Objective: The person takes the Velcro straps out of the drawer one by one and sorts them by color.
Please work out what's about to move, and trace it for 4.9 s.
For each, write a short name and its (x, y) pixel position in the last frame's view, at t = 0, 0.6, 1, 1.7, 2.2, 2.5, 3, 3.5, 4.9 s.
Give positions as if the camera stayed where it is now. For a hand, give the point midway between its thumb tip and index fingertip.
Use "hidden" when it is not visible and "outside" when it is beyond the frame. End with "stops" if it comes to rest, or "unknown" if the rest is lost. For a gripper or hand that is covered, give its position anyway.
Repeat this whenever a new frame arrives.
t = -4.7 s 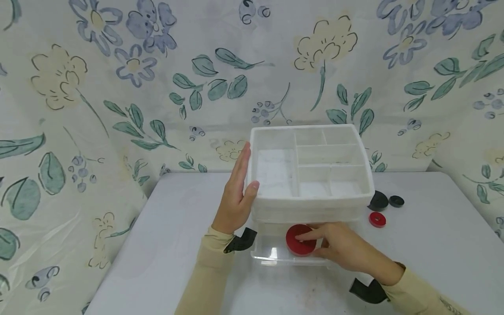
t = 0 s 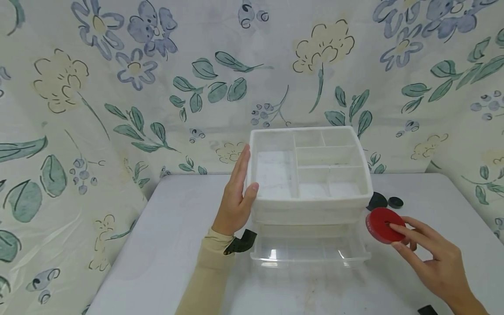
large red Velcro roll: (385, 225) (397, 217) (403, 214) (402, 217) stops
right hand: (378, 233) (387, 224) (392, 219) (391, 221) (391, 221) (392, 221) (393, 222) (392, 224) (390, 219)

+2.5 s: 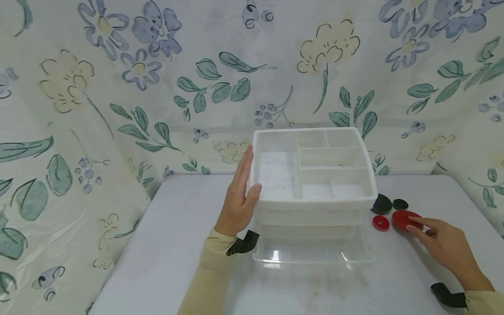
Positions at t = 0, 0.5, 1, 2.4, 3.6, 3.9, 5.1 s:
right hand: (397, 223) (398, 224) (396, 226) (395, 221) (363, 234) (351, 244) (312, 273)

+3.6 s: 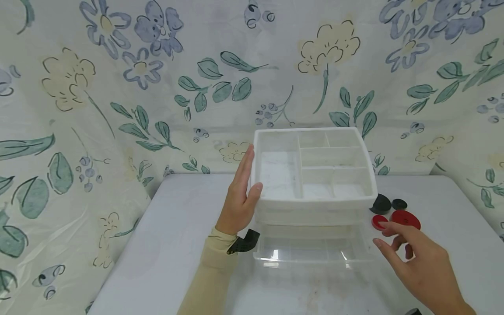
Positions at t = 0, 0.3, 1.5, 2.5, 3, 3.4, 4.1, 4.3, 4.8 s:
clear plastic drawer: (312, 245) (312, 245) (312, 245) (312, 240) (311, 235) (310, 231) stops
right hand: (363, 233) (351, 243) (312, 272) (306, 263) (305, 253) (304, 244) (301, 236) stops

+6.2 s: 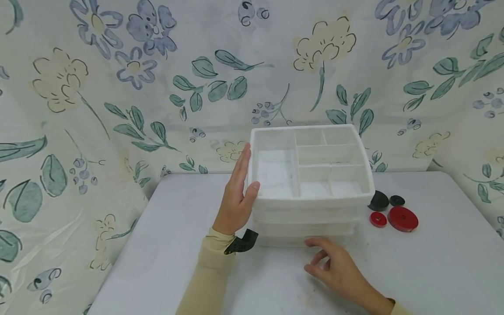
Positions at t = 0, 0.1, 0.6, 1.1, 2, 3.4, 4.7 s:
clear plastic drawer: (303, 241) (303, 241) (303, 241) (303, 241) (305, 241) (305, 254) (305, 257)
right hand: (291, 253) (290, 253) (288, 254) (289, 246) (286, 246) (289, 271) (288, 282)

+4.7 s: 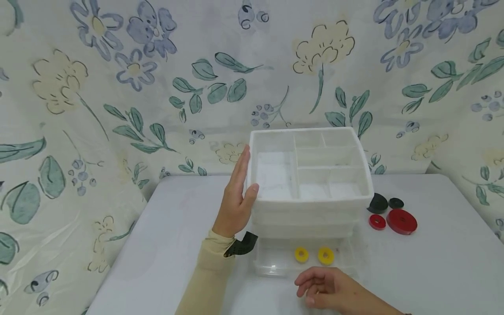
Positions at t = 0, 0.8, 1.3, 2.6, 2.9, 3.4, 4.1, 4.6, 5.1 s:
right hand: (288, 284) (302, 254) (312, 244) (309, 255) stops

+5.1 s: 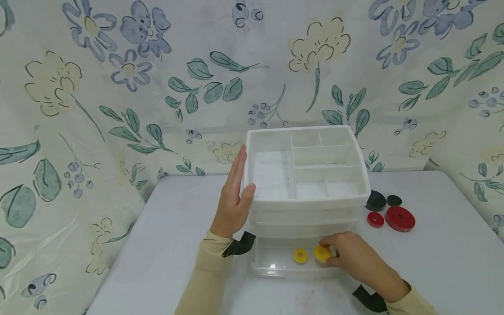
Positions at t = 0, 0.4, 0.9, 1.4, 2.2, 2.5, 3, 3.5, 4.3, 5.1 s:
yellow Velcro roll: (322, 253) (327, 251) (334, 250) (344, 245) (361, 240) (367, 236) (372, 231) (375, 229) (376, 233) (377, 236)
right hand: (307, 254) (312, 253) (320, 251) (329, 246) (345, 242) (350, 238) (355, 231) (360, 230) (362, 233) (362, 236)

